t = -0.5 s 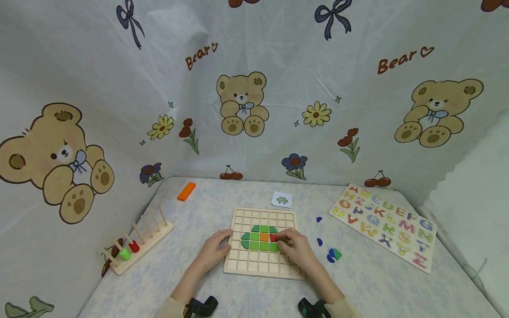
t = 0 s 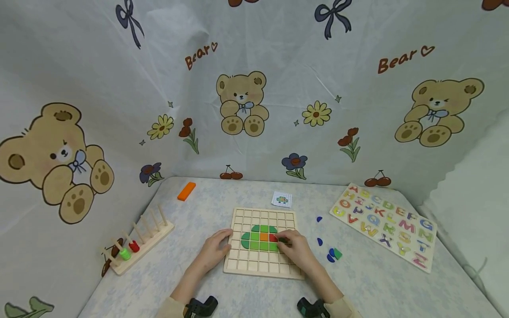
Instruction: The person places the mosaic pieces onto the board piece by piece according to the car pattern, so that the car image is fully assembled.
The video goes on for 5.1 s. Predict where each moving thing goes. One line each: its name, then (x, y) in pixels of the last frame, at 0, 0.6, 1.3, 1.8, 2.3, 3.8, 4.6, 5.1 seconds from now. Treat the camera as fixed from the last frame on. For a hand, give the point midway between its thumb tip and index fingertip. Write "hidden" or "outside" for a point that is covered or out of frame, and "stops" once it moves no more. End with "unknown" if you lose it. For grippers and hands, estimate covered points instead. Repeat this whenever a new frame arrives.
right hand: (279, 242) (296, 230) (338, 232) (343, 237) (340, 246) (343, 252) stops

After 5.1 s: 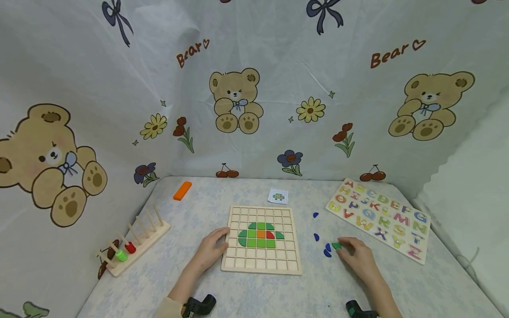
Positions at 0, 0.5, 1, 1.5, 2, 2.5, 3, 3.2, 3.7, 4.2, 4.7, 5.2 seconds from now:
green quarter-circle tile: (336, 246) (337, 247) (337, 247) (337, 248) (337, 247) (336, 238) (313, 233) (301, 232) (281, 233) (281, 241) stops
right hand: (342, 245) (341, 245) (337, 247) (338, 247) (341, 248) (339, 239) (315, 233) (304, 233) (284, 233) (282, 242) stops

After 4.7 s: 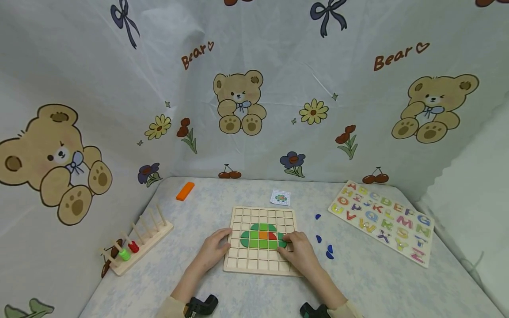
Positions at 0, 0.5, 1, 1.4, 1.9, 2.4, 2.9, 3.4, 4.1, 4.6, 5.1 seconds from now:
blue semicircle tile: (319, 238) (319, 238) (319, 238) (319, 238) (318, 237) (318, 238) (317, 236) (307, 228) (272, 230) (260, 238) (253, 245)
right hand: (283, 246) (283, 246) (299, 233) (326, 232) (323, 237) (323, 238) (322, 236) (311, 228) (277, 231) (263, 238) (256, 246)

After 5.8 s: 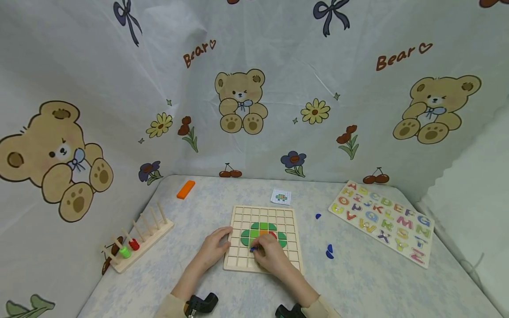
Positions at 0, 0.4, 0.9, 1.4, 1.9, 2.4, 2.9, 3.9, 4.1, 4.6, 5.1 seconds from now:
right hand: (255, 250) (254, 250) (254, 249) (277, 224) (317, 206) (324, 213) stops

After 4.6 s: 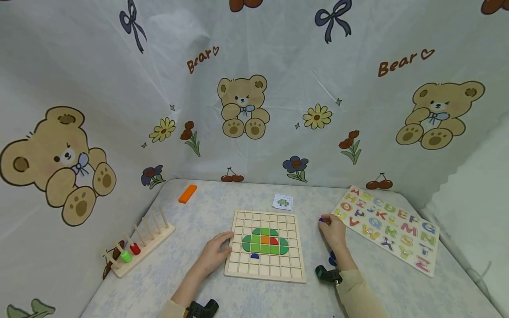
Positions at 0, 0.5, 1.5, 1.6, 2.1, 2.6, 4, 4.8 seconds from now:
blue semicircle tile: (321, 220) (321, 219) (311, 213) (308, 214) (288, 222) (268, 235) (254, 258) (253, 259)
right hand: (325, 220) (325, 220) (315, 214) (312, 214) (291, 225) (270, 238) (255, 261) (255, 262)

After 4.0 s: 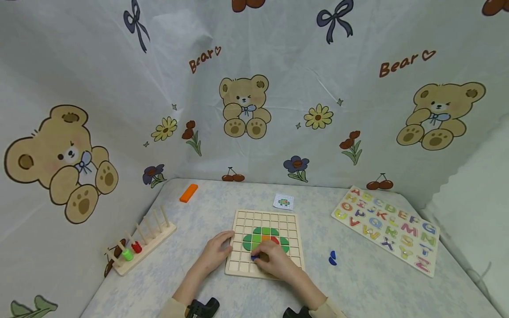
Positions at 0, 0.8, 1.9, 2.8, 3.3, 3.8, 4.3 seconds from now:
right hand: (255, 260) (256, 261) (282, 240) (336, 243) (335, 251) stops

